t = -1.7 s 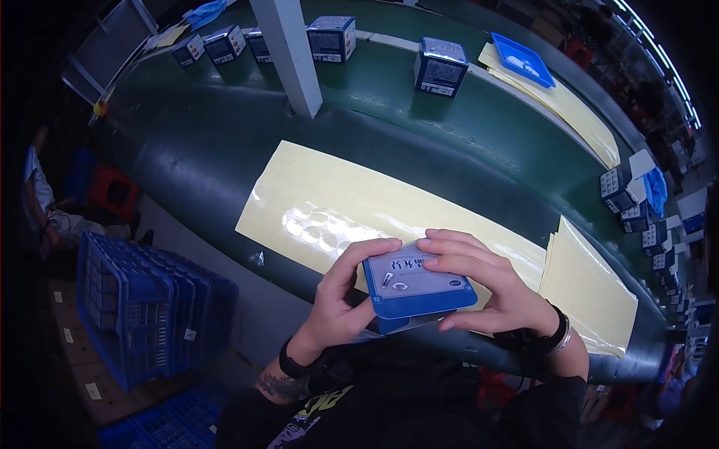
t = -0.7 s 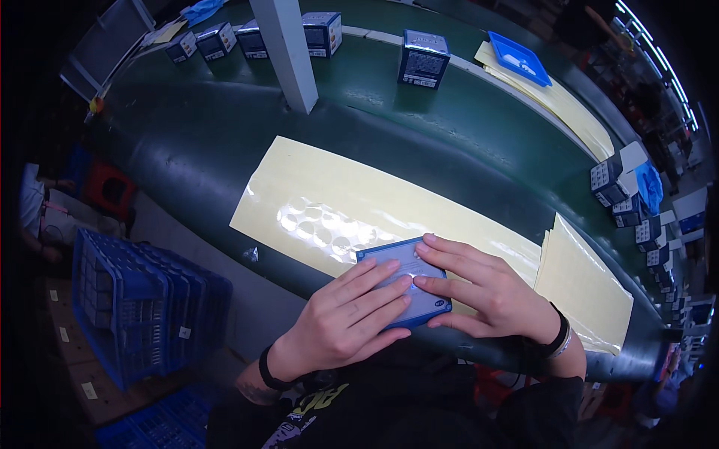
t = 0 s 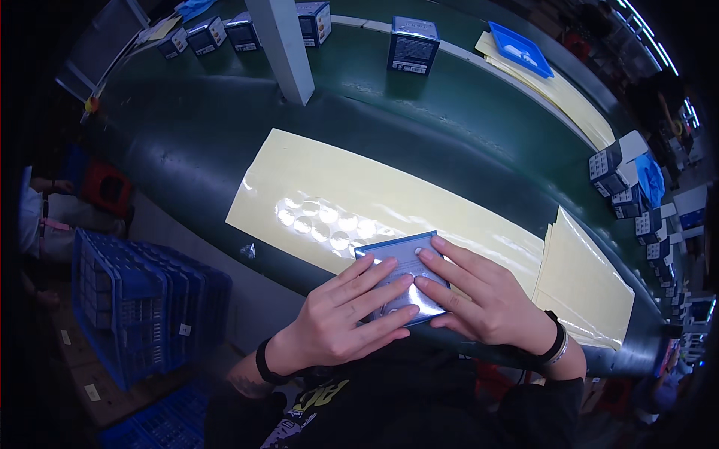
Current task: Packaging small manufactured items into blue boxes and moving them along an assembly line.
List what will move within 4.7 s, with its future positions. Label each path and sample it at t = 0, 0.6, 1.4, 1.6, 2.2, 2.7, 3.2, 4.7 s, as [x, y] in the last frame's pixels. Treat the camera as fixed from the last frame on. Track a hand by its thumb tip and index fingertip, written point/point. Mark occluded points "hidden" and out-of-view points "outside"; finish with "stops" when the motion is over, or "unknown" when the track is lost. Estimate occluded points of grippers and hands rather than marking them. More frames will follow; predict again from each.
blue product box: [402, 281] [410, 286] [340, 198] [340, 198] [340, 198] [359, 208] [361, 214] [474, 72]
blue product box: [611, 169] [611, 169] [611, 169] [611, 169] [611, 169] [611, 169] [611, 169] [594, 200]
left hand: [401, 333]/[411, 306] [404, 328]/[435, 278] [468, 351]/[485, 335] [472, 345]/[485, 329] [473, 359]/[479, 354] [361, 282]/[354, 274] [351, 269]/[351, 254] [423, 323]/[432, 288]
right hand: [433, 322]/[418, 280] [528, 298]/[548, 250] [477, 351]/[489, 316] [478, 352]/[489, 323] [481, 359]/[491, 328] [410, 274]/[391, 221] [393, 263]/[371, 213] [580, 243]/[585, 227]

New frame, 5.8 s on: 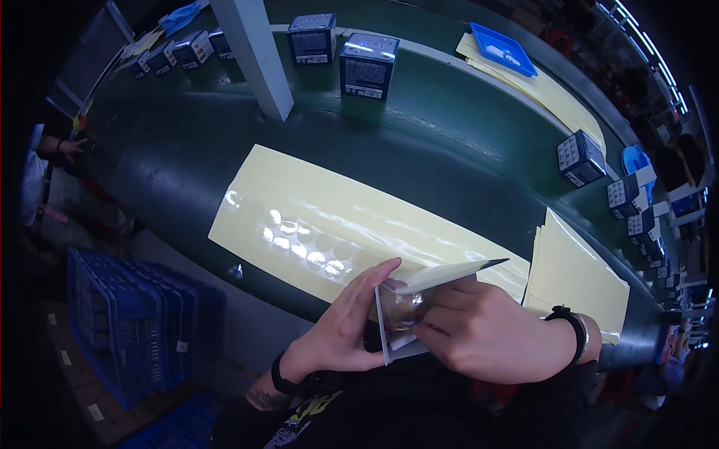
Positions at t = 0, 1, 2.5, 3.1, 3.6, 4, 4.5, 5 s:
blue product box: [418, 314] [435, 321] [442, 343] [437, 352] [443, 355] [459, 360] [464, 380] [456, 370]
left hand: [395, 351]/[398, 270] [407, 359]/[408, 270] [415, 376]/[420, 289] [407, 393]/[419, 299] [430, 387]/[424, 301] [440, 366]/[431, 311] [432, 367]/[439, 358] [436, 400]/[448, 385]
right hand: [451, 346]/[432, 326] [448, 340]/[434, 308] [482, 357]/[491, 324] [451, 377]/[447, 363] [465, 374]/[463, 363] [501, 361]/[526, 331] [458, 397]/[464, 373] [459, 407]/[451, 382]

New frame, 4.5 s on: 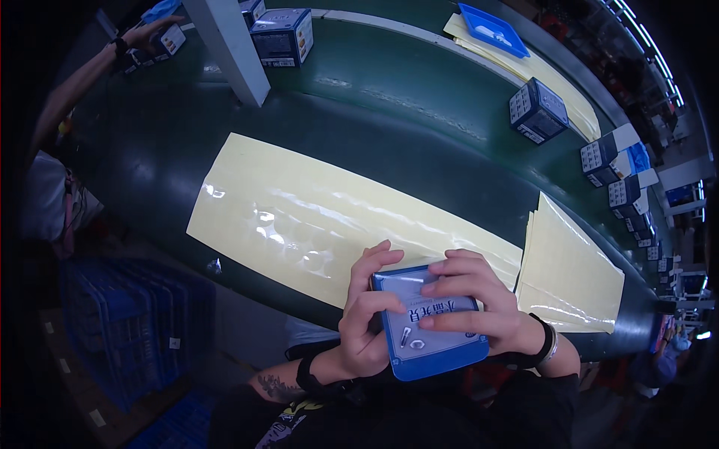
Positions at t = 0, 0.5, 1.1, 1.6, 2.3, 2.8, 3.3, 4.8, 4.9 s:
blue product box: [431, 319] [424, 312] [430, 316] [432, 325] [430, 333] [406, 212] [400, 163] [410, 167] [414, 167]
yellow sticker sheet: [348, 224] [348, 224] [348, 224] [348, 224] [348, 224] [355, 237] [374, 263] [384, 291] [384, 291]
left hand: [403, 316]/[406, 301] [411, 352]/[419, 331] [418, 368]/[432, 364] [420, 378]/[436, 373] [412, 384]/[426, 372] [351, 326]/[339, 287] [363, 342]/[367, 304] [363, 233]/[369, 218] [378, 212]/[384, 195]
right hand: [434, 347]/[429, 309] [438, 361]/[423, 330] [442, 370]/[432, 341] [445, 370]/[436, 343] [443, 374]/[436, 349] [430, 269]/[411, 175] [408, 306]/[399, 257] [410, 201]/[431, 131] [406, 210]/[427, 134]

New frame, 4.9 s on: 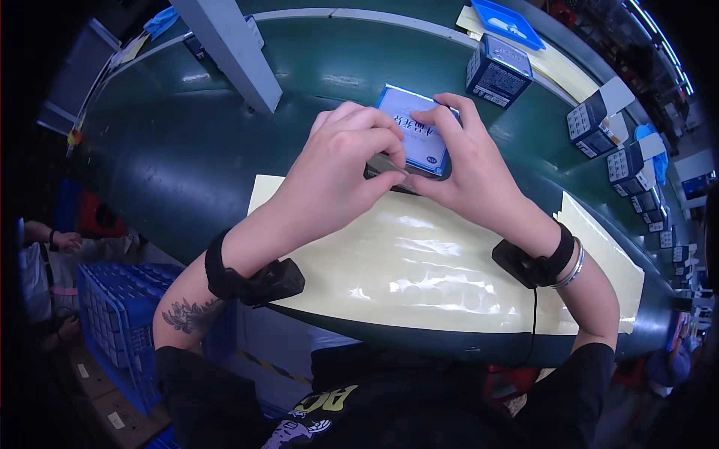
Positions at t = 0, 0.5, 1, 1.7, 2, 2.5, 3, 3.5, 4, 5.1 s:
blue product box: [411, 135] [425, 132] [389, 56] [375, 60] stops
blue product box: [499, 71] [499, 71] [499, 71] [499, 71] [499, 71] [490, 62] [454, 79] [381, 227] [382, 227] [387, 233]
yellow sticker sheet: [399, 254] [399, 254] [392, 254] [395, 259] [403, 265] [412, 271] [392, 266] [400, 284] [398, 287] [408, 303]
left hand: [387, 177]/[391, 161] [386, 161]/[410, 148] [367, 320]/[384, 292] [374, 328]/[377, 322] [374, 328]/[381, 316] [378, 329]/[383, 324] [375, 330]/[378, 317] [375, 333]/[381, 321] [377, 340]/[382, 340] [364, 296]/[383, 280]
right hand: [411, 176]/[421, 112] [418, 170]/[427, 116] [398, 116]/[396, 67] [405, 324]/[404, 286] [404, 325]/[404, 288] [502, 68]/[517, 31] [460, 138]/[473, 43] [402, 275]/[389, 183] [397, 271]/[393, 187] [399, 278]/[403, 192]

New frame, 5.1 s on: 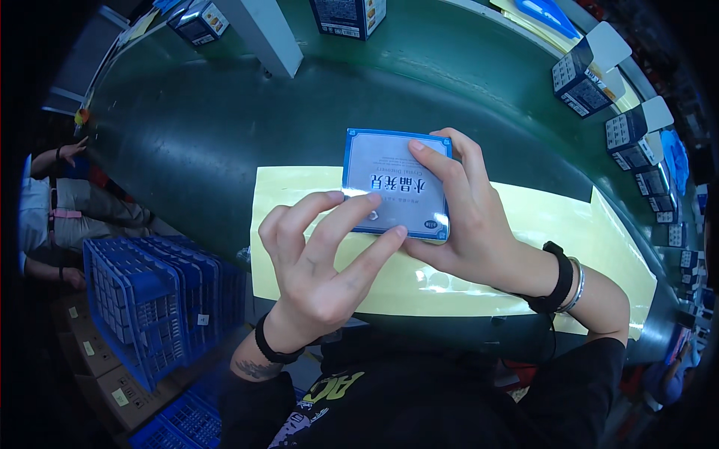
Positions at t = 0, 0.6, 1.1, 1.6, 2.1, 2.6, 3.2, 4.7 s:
blue product box: [397, 184] [452, 19] [435, 10] stops
blue product box: [585, 77] [585, 77] [587, 71] [409, 247] [390, 262] [408, 256] [417, 263] [411, 306]
yellow sticker sheet: [416, 256] [408, 239] [428, 225] [449, 241] stops
left hand: [372, 248]/[391, 229] [378, 289]/[383, 258] [397, 280]/[400, 247] [415, 322]/[334, 248] [342, 337]/[305, 227] [367, 317]/[324, 215] [386, 326]/[339, 227] [403, 319]/[341, 258]
right hand: [407, 233]/[413, 143] [479, 21]/outside [572, 64]/[627, 81] [423, 319]/[519, 181] [431, 302]/[447, 197] [413, 294]/[446, 275] [457, 313]/[446, 309] [426, 307]/[424, 243]

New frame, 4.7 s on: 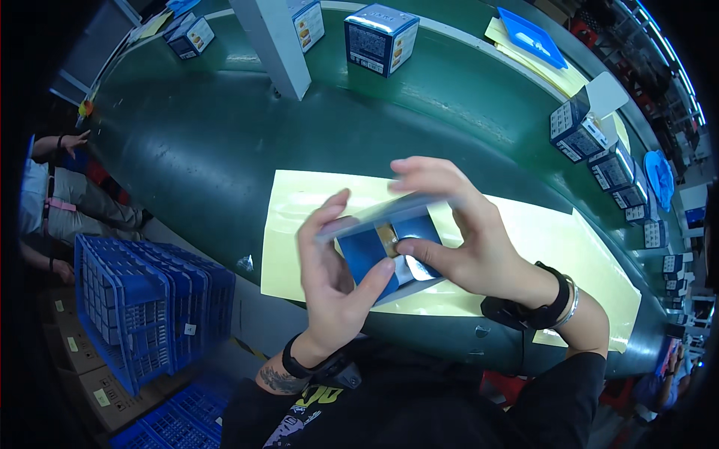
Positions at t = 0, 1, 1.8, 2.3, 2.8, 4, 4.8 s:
blue product box: [391, 254] [393, 252] [394, 264] [397, 267] [389, 247] [391, 202] [389, 206]
left hand: [385, 266]/[339, 208] [384, 330]/[397, 303] [380, 324]/[398, 298] [384, 330]/[402, 313] [328, 322]/[327, 299] [372, 335]/[379, 326] [336, 308]/[335, 303]
right hand: [401, 247]/[396, 189] [433, 323]/[412, 279] [423, 323]/[414, 289] [429, 327]/[409, 301] [410, 306]/[360, 227] [397, 341]/[393, 310] [385, 275]/[364, 208]

